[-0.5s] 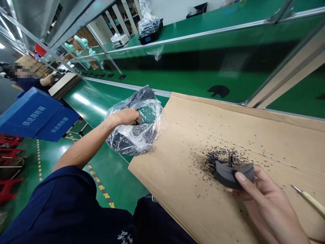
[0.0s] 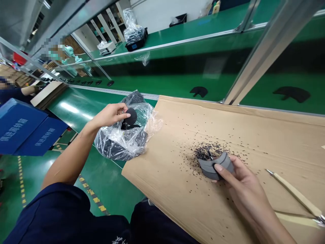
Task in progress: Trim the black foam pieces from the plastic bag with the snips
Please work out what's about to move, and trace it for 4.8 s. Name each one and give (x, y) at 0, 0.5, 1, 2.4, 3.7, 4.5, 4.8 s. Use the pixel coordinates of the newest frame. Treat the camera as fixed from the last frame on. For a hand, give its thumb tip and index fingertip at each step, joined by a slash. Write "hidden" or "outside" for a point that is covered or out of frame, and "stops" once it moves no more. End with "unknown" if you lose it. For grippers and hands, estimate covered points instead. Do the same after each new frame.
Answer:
cream-handled snips: (305, 209) (305, 209) (305, 209) (305, 209) (291, 208) (280, 172) (269, 168)
black crescent foam piece: (216, 168) (213, 171) (216, 172) (206, 181) (197, 159) (195, 157) (194, 157)
black oval foam piece: (131, 117) (203, 162) (208, 167) (202, 181) (197, 149) (191, 154) (191, 155)
left hand: (133, 116)/(126, 116) (204, 157)/(212, 152) (212, 172)/(218, 159) (206, 174)/(215, 175) (197, 149)/(202, 148) (196, 157)/(202, 142) (195, 157)/(203, 144)
right hand: (213, 161)/(215, 157) (207, 169)/(208, 166) (210, 171)/(210, 167) (208, 182)/(208, 175) (279, 206)/(294, 213) (262, 179)/(290, 171) (268, 179)/(274, 169)

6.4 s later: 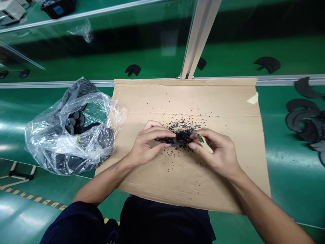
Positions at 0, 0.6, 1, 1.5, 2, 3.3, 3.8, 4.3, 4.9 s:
cream-handled snips: (202, 142) (201, 143) (193, 147) (191, 147) (198, 138) (202, 150) (217, 132) (229, 119) (192, 171)
black crescent foam piece: (169, 141) (174, 143) (175, 148) (175, 149) (180, 137) (151, 124) (95, 60) (82, 69) (82, 69)
black oval foam piece: (165, 140) (169, 141) (170, 145) (170, 147) (168, 141) (141, 125) (92, 61) (80, 70) (80, 70)
black crescent foam piece: (133, 70) (133, 70) (133, 70) (133, 70) (133, 70) (133, 70) (133, 70) (114, 56) (174, 173)
left hand: (170, 143)/(175, 136) (164, 141)/(177, 137) (167, 143)/(177, 139) (168, 144)/(178, 140) (175, 142)/(169, 134) (146, 119)/(147, 116) (95, 57)/(93, 54) (119, 72)/(119, 69) (165, 149)/(169, 144)
right hand: (185, 142)/(188, 137) (194, 143)/(190, 137) (190, 141)/(188, 136) (193, 140)/(189, 138) (185, 138)/(191, 141) (188, 145)/(186, 141) unknown

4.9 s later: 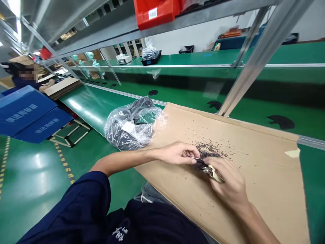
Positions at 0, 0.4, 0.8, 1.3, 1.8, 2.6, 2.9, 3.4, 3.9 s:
cream-handled snips: (214, 174) (236, 165) (252, 160) (238, 165) (231, 164) (229, 164) (227, 164) (226, 167) (228, 170)
black crescent foam piece: (202, 163) (223, 157) (231, 157) (221, 164) (216, 163) (214, 160) (213, 162) (211, 162) (209, 162)
black oval foam piece: hidden hidden (154, 115) (209, 153) (202, 154) (201, 152) (203, 155) stops
left hand: (193, 156)/(197, 155) (148, 124)/(148, 121) (156, 114)/(151, 114) (209, 150)/(207, 142) (203, 154)/(205, 145) (203, 151)/(202, 144) (204, 153)/(204, 147) (204, 154)/(207, 151) (206, 159)/(211, 152)
right hand: (209, 165)/(202, 160) (218, 154)/(222, 158) (232, 150)/(233, 150) (221, 157)/(218, 152) (215, 157)/(214, 157) (213, 156)/(213, 157) (212, 156)/(211, 156) (211, 158)/(213, 161) (212, 162)/(214, 161)

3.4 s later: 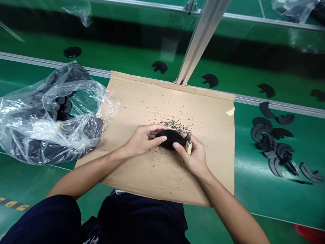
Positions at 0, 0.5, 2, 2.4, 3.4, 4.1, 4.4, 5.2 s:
cream-handled snips: (188, 144) (191, 148) (189, 151) (185, 157) (182, 144) (188, 145) (178, 154) (183, 145)
black crescent foam piece: (175, 140) (173, 141) (168, 143) (163, 155) (169, 142) (168, 142) (171, 140) (174, 145)
black oval foam piece: (166, 138) (167, 140) (162, 143) (159, 155) (165, 141) (164, 141) (167, 141) (169, 143)
left hand: (167, 136)/(170, 130) (169, 141)/(173, 132) (170, 149)/(178, 137) (170, 151)/(169, 149) (168, 145)/(176, 138) (169, 145)/(174, 139) (164, 139)/(170, 138) (164, 143)/(175, 139)
right hand: (174, 140)/(177, 140) (176, 143)/(177, 141) (173, 147)/(175, 144) (173, 151)/(171, 151) (181, 140)/(176, 136) (180, 141)/(175, 139) (177, 143)/(173, 144) (183, 137)/(179, 135)

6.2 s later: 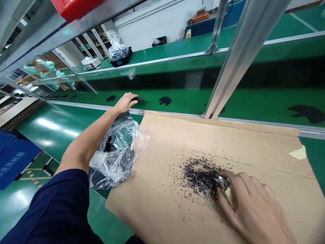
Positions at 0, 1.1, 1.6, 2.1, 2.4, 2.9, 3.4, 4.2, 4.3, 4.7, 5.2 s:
cream-handled snips: (226, 189) (223, 203) (228, 199) (232, 199) (236, 196) (233, 195) (241, 199) (234, 204) (231, 205) (226, 222) (221, 222)
black crescent foam piece: (137, 100) (125, 113) stops
black oval foam piece: (135, 100) (123, 114) stops
black crescent foam piece: (165, 101) (203, 169) (204, 166) (202, 168) (203, 169) (203, 176) (213, 179) (199, 180) (200, 183) (199, 191) (196, 197)
black oval foam piece: hidden hidden hidden (121, 150) (189, 177) (196, 181) (203, 187) (192, 187) (195, 191) (191, 196) (187, 200)
left hand: (136, 102)/(138, 98) (147, 150)/(150, 150) (124, 135)/(123, 129) (122, 145)/(124, 144) (185, 179)/(183, 170) (187, 176)/(192, 178) (187, 178)/(197, 172) (192, 188)/(197, 180) (193, 193)/(200, 185) (197, 205)/(204, 190) (192, 203)/(203, 198)
right hand: (221, 184)/(220, 175) (202, 189)/(205, 187) (207, 188)/(220, 198) (209, 187)/(228, 203) (211, 187)/(220, 189) (210, 190)/(211, 178) (210, 189)/(214, 179) (204, 192)/(207, 184) (204, 195)/(205, 186) (206, 204)/(200, 202) (201, 206)/(195, 201)

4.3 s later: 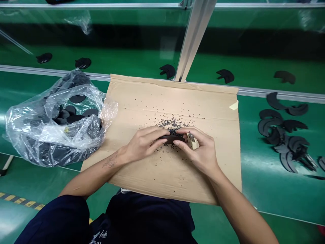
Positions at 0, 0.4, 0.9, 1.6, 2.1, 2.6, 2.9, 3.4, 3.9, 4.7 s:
cream-handled snips: (193, 141) (188, 151) (185, 153) (186, 150) (188, 144) (178, 147) (183, 145) (178, 151) (181, 145) (178, 149)
black crescent foam piece: (173, 139) (170, 143) (166, 146) (163, 144) (160, 142) (164, 147) (164, 146) (169, 143) (167, 144) (168, 153)
black oval foam piece: (168, 138) (164, 141) (161, 145) (158, 144) (155, 142) (160, 146) (160, 146) (165, 143) (161, 143) (163, 151)
left hand: (166, 140)/(172, 133) (168, 145)/(174, 134) (165, 145)/(173, 139) (167, 147)/(171, 139) (167, 146)/(169, 137) (169, 151)/(172, 142) (169, 151)/(170, 141) (167, 144)/(171, 137) (161, 142)/(167, 138) (167, 150)/(169, 147)
right hand: (175, 139)/(176, 133) (176, 146)/(171, 144) (172, 148)/(167, 144) (169, 148)/(168, 143) (178, 139)/(175, 136) (174, 139)/(174, 140) (174, 141)/(171, 143) (175, 142)/(171, 144) (182, 142)/(177, 138) (174, 141)/(175, 144)

